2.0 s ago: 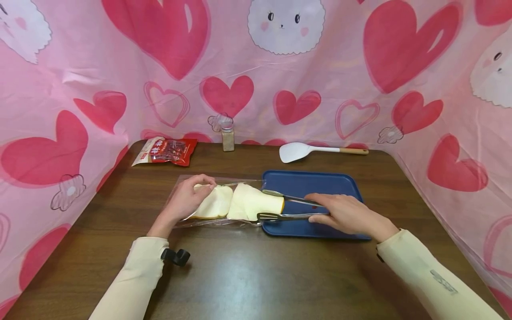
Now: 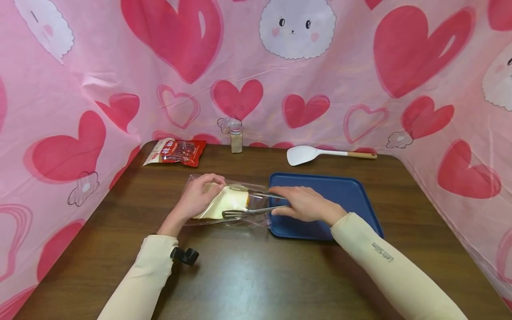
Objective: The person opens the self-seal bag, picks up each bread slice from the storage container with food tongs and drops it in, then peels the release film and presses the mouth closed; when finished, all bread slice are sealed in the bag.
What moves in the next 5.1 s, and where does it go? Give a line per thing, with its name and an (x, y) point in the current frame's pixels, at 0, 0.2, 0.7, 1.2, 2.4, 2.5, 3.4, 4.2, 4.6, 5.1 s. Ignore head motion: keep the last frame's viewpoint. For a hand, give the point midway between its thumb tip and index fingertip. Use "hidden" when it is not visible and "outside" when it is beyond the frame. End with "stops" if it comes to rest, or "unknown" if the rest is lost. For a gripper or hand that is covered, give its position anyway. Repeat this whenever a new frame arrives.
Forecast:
metal food tongs: (264, 202) (262, 202) (258, 201) (255, 201) (263, 202) (266, 201) (351, 194) (417, 219) (416, 220) (413, 221)
white bread slice with yellow crust: (223, 203) (222, 202) (220, 201) (221, 200) (221, 200) (221, 200) (221, 200) (221, 200) (222, 202) (210, 205)
white bread slice with yellow crust: (221, 203) (221, 203) (221, 203) (221, 203) (221, 203) (221, 203) (221, 203) (221, 203) (246, 214) (252, 207)
left hand: (222, 187) (223, 186) (222, 186) (223, 186) (223, 188) (223, 188) (223, 181) (234, 182) (233, 186) (221, 182)
right hand: (270, 205) (268, 203) (263, 202) (262, 202) (271, 202) (274, 203) (358, 201) (423, 226) (422, 226) (406, 198)

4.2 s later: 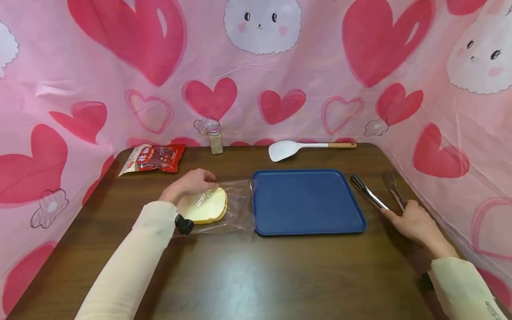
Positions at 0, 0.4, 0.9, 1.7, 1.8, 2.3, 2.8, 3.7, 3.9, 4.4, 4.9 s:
clear self-seal plastic bag: (213, 206) (213, 207) (205, 207) (217, 189) (216, 186) (221, 186) (217, 187) (217, 183) (217, 183) (218, 180) (214, 179)
white bread slice with yellow crust: (203, 204) (203, 205) (190, 210) (206, 203) (207, 201) (217, 200) (212, 203) (215, 205) (215, 205) (213, 195) (212, 197)
white bread slice with yellow crust: (206, 220) (206, 220) (212, 211) (215, 183) (214, 178) (211, 179) (209, 181) (216, 186) (217, 186) (207, 175) (206, 178)
left hand: (214, 184) (214, 188) (200, 186) (195, 171) (194, 170) (189, 168) (184, 165) (188, 168) (188, 168) (174, 165) (174, 166)
right hand: (402, 211) (400, 211) (383, 185) (232, 193) (230, 188) (240, 172) (247, 168) (241, 168) (243, 169) (257, 162) (246, 174)

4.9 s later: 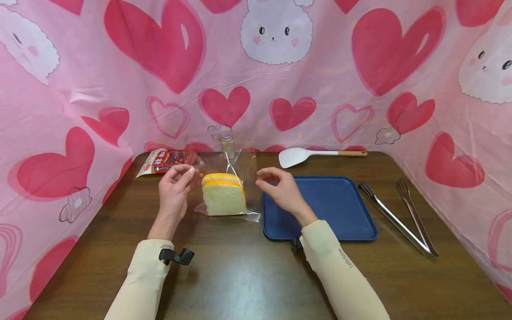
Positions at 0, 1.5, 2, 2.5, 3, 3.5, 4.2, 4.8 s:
clear self-seal plastic bag: (226, 181) (221, 185) (221, 185) (223, 188) (224, 186) (216, 197) (215, 196) (217, 193)
white bread slice with yellow crust: (224, 198) (217, 200) (218, 201) (220, 206) (220, 201) (215, 208) stops
white bread slice with yellow crust: (222, 177) (211, 176) (212, 179) (216, 187) (214, 180) (201, 188) (204, 191) (208, 191)
left hand: (190, 168) (179, 174) (177, 177) (183, 169) (181, 157) (185, 157) (188, 163) (191, 166)
right hand: (257, 177) (253, 171) (255, 172) (253, 175) (261, 167) (191, 161) (181, 160) (186, 164)

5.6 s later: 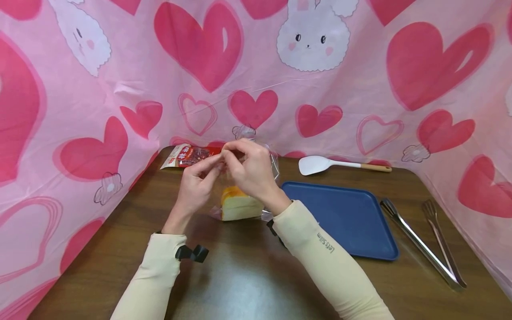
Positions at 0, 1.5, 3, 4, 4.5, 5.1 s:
clear self-seal plastic bag: (240, 191) (245, 188) (247, 185) stops
white bread slice with yellow crust: (232, 189) (241, 189) stops
thin clear release film strip: hidden (263, 152) (304, 141) (333, 148) (356, 159) (407, 184)
right hand: (223, 149) (277, 131) (345, 127) (382, 134) (400, 139) (437, 173)

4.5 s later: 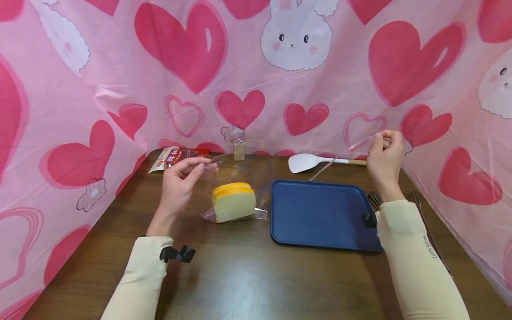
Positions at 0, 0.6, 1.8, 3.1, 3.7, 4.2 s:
thin clear release film strip: (342, 156) (390, 178) hidden hidden hidden hidden
right hand: (383, 135) (417, 167) (380, 184) (322, 172) (261, 162) (271, 158)

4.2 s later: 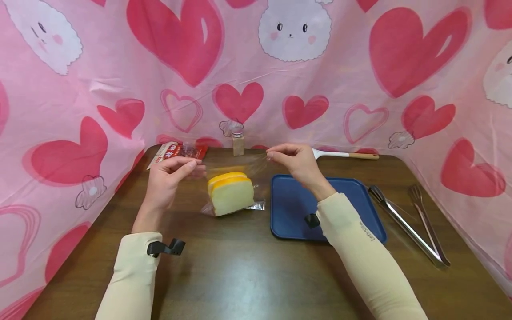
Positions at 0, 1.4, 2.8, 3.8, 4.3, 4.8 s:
clear self-seal plastic bag: (233, 182) (234, 191) (233, 189) (233, 192) stops
white bread slice with yellow crust: (232, 196) (233, 208) stops
left hand: (196, 163) (193, 156) (188, 157) (193, 155) (197, 158) (199, 161)
right hand: (269, 152) (272, 151) (275, 153) (230, 143) (205, 169) (214, 169)

